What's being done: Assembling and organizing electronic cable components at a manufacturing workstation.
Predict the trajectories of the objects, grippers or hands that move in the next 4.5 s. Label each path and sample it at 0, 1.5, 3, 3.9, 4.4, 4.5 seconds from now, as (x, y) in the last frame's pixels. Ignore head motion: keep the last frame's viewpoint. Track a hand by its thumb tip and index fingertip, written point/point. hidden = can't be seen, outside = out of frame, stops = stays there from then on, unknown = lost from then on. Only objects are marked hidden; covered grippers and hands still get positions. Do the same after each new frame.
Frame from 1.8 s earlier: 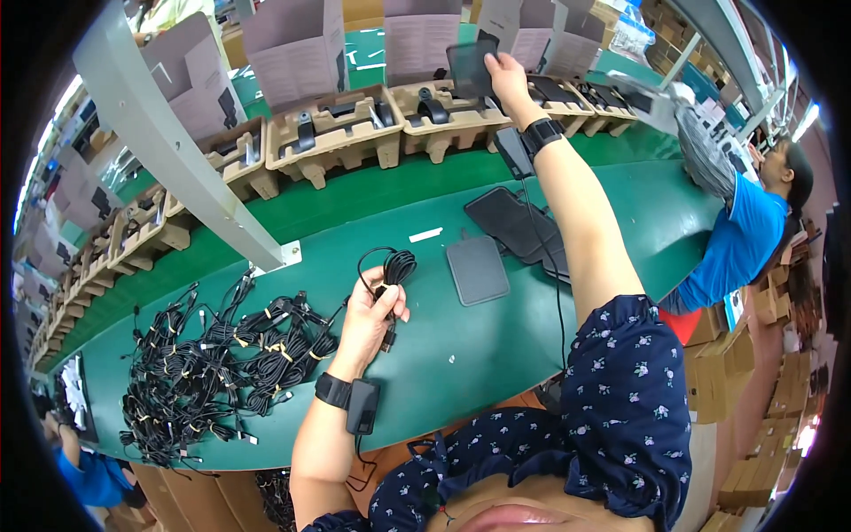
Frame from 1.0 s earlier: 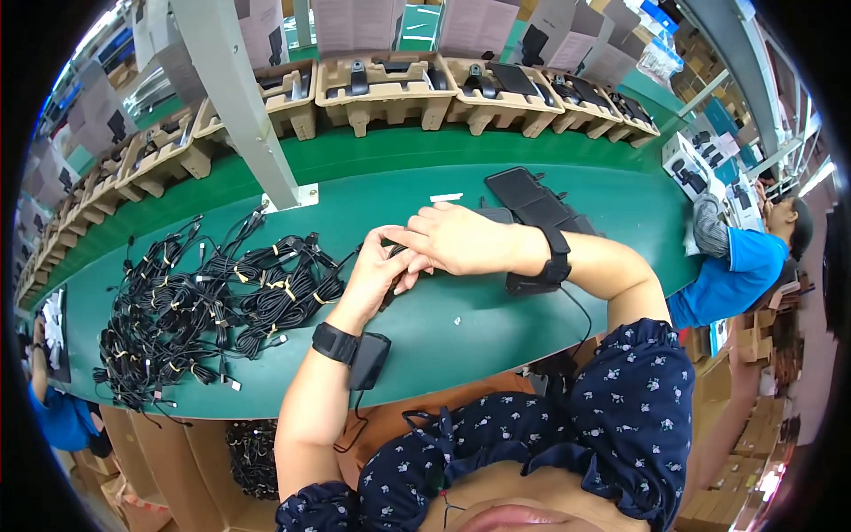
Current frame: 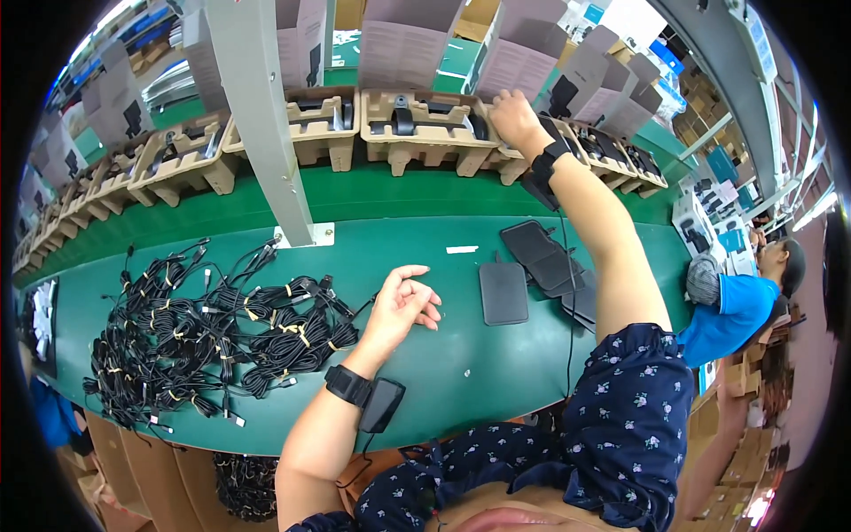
dark gray square pad: (503, 293) (506, 298) (496, 125) stops
coiled black cable: hidden hidden hidden hidden (300, 296) (363, 212)
left hand: (430, 289)/(429, 271) (426, 285)/(432, 278) (431, 288)/(438, 283) (450, 301)/(453, 285) (442, 294)/(445, 289) (447, 291)/(449, 289)
right hand: (498, 117)/(502, 114) (526, 306)/(480, 280) (521, 174)/(535, 170) (326, 337)/(310, 323) (319, 313)/(312, 283) (374, 245)/(373, 211)

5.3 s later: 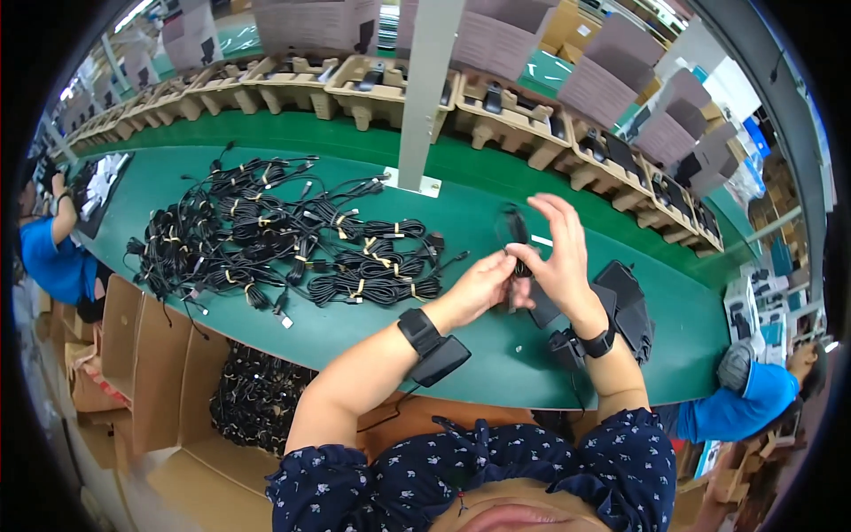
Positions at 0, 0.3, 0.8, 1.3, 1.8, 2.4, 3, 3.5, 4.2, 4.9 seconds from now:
coiled black cable: (517, 246) (517, 281) (612, 122) hidden hidden hidden hidden hidden hidden hidden
dark gray square pad: (543, 306) (543, 306) (543, 306) (543, 306) (543, 306) (543, 306) (529, 264) (584, 112) (580, 132) (580, 132)
coiled black cable: (395, 229) (395, 229) (395, 229) (395, 229) (395, 229) (395, 229) (395, 229) (395, 229) (395, 229) (469, 177)
left hand: (514, 253)/(528, 268) (517, 269)/(510, 290) (508, 258)/(518, 263) (502, 260)/(514, 265) (501, 262)/(510, 267) (502, 255)/(511, 260) (501, 259)/(507, 263) (500, 260)/(509, 266) (511, 267)/(516, 265) (525, 265)/(526, 254)
right hand: (521, 243)/(536, 204) (519, 290)/(505, 259) (621, 123)/(623, 126) (580, 120)/(589, 125) (584, 136)/(594, 132) (559, 239)/(555, 205) (554, 280)/(536, 260) (590, 111)/(596, 106) (405, 192)/(405, 186) (469, 187)/(463, 186)

